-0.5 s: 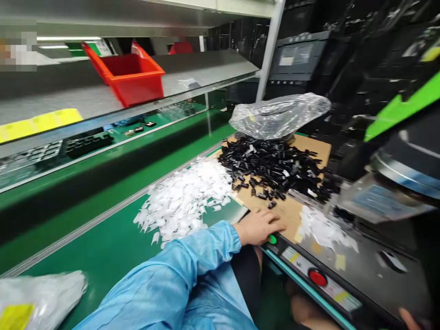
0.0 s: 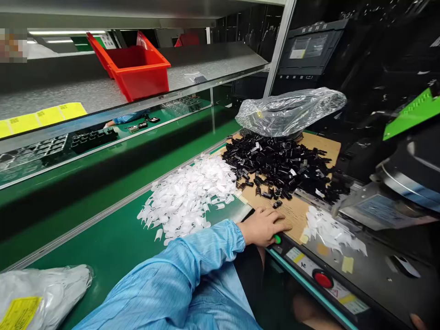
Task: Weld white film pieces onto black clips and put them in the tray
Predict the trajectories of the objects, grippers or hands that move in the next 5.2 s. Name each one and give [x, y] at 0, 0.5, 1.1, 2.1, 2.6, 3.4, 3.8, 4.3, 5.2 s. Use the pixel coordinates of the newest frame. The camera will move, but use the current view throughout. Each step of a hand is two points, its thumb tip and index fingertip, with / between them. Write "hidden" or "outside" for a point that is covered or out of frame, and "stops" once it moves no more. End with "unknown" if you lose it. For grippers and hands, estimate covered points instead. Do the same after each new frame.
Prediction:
black clip with white film: hidden hidden [345, 216] [351, 280] [355, 291] [355, 302] outside hidden hidden
black clip with white film: hidden hidden [365, 233] [342, 280] [344, 290] [362, 320] outside hidden hidden
left hand: [279, 240]/[290, 227] [294, 249]/[299, 231] [347, 227]/[347, 207] [340, 286]/[333, 268] [340, 295]/[332, 278] [339, 294]/[342, 284] outside outside outside

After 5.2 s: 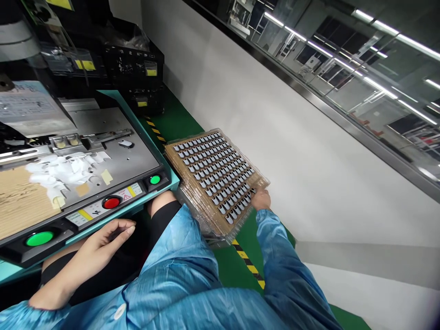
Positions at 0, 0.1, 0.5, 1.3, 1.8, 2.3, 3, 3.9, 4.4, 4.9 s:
black clip with white film: [254, 191] [253, 190] [246, 198] hidden hidden hidden hidden hidden hidden hidden
left hand: [133, 231]/[134, 225] [134, 231]/[135, 225] [134, 230]/[135, 224] [69, 187]/[60, 184] [71, 175]/[71, 171] [78, 173]/[85, 170] [74, 179]/[68, 177] [82, 186]/[88, 180] [83, 193]/[88, 194] [77, 194]/[87, 188]
right hand: [255, 194]/[255, 188] [254, 194]/[254, 188] [252, 190]/[251, 185] [87, 173]/[83, 168] [97, 162]/[94, 165] [100, 161]/[97, 163] [98, 161]/[95, 162] [101, 160]/[94, 156] [106, 161]/[95, 156] [105, 161]/[95, 157]

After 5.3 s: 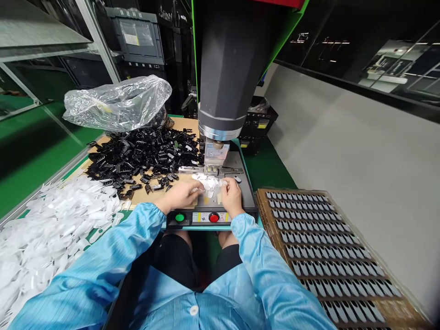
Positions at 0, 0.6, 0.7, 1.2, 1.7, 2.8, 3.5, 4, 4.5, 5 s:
black plastic clip: hidden hidden hidden hidden hidden [166, 192] [208, 167] stops
white film piece: [203, 188] [210, 168] hidden hidden hidden hidden hidden hidden hidden hidden
white film piece: [222, 183] [215, 169] hidden hidden hidden hidden hidden hidden hidden hidden
left hand: [201, 191]/[202, 192] [209, 174]/[210, 175] [209, 175]/[211, 175] [196, 199]/[198, 192] [168, 190]/[169, 191] [174, 196]/[175, 194] [210, 170]/[210, 168] [208, 176]/[208, 167] [177, 217]/[184, 199] [193, 202]/[192, 187]
right hand: [225, 185]/[223, 180] [217, 174]/[212, 169] [218, 175]/[213, 168] [211, 179]/[208, 170] [175, 192]/[172, 190] [218, 172]/[217, 168] [220, 177]/[215, 167] [223, 178]/[217, 167] [248, 217]/[242, 201] [240, 205]/[236, 196]

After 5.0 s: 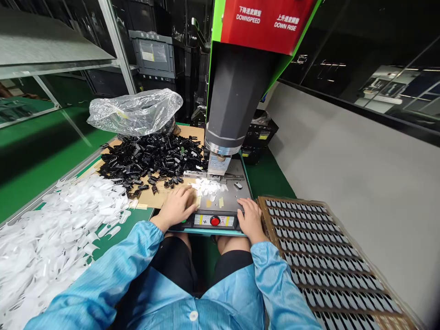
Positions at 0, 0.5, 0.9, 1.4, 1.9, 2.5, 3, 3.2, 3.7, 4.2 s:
left hand: [196, 204]/[196, 191] [212, 195]/[211, 183] [211, 186]/[210, 184] [212, 186]/[213, 183] [212, 187]/[213, 183] [211, 192]/[212, 186] [210, 201]/[210, 193] [210, 199]/[211, 193] [207, 194]/[206, 186] [209, 193]/[209, 188]
right hand: [241, 210]/[237, 201] [222, 191]/[218, 183] [217, 192]/[218, 187] [217, 191]/[217, 189] [217, 191]/[218, 191] [223, 195]/[223, 195] [228, 199]/[225, 194] [215, 195]/[218, 193] [220, 194]/[219, 194] [216, 195]/[213, 191]

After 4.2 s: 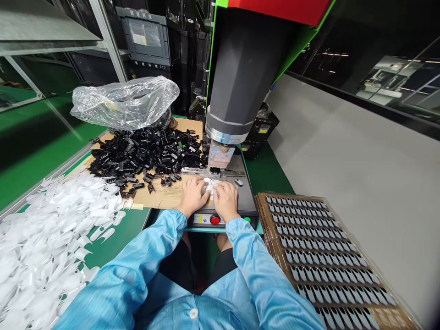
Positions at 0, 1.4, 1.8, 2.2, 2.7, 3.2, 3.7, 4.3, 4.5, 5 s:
left hand: [210, 191]/[209, 186] [211, 180]/[212, 181] [200, 186]/[198, 184] [204, 190]/[201, 183] [208, 189]/[202, 184] [207, 190]/[207, 181] [206, 191]/[205, 182] [207, 189]/[203, 186] [207, 190]/[203, 188] [204, 187]/[201, 187]

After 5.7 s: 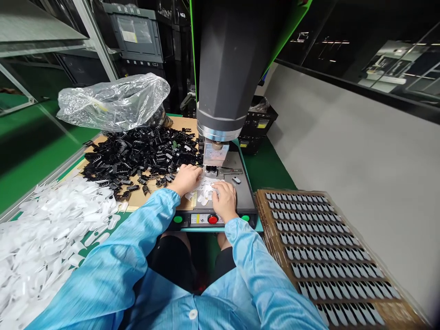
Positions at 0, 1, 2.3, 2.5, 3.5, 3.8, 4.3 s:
black plastic clip: [209, 169] [204, 169] [206, 221] [206, 223] [210, 231] stops
black plastic clip: [214, 169] [219, 170] [217, 221] [221, 224] [223, 230] stops
left hand: [197, 179]/[200, 179] [208, 174]/[206, 170] [209, 227]/[206, 220] [206, 222]/[209, 216] [208, 230]/[213, 220] stops
right hand: [215, 192]/[212, 188] [218, 175]/[218, 171] [217, 223]/[219, 216] [224, 224]/[223, 213] [223, 229]/[222, 219] [224, 229]/[228, 225] [224, 230]/[228, 229]

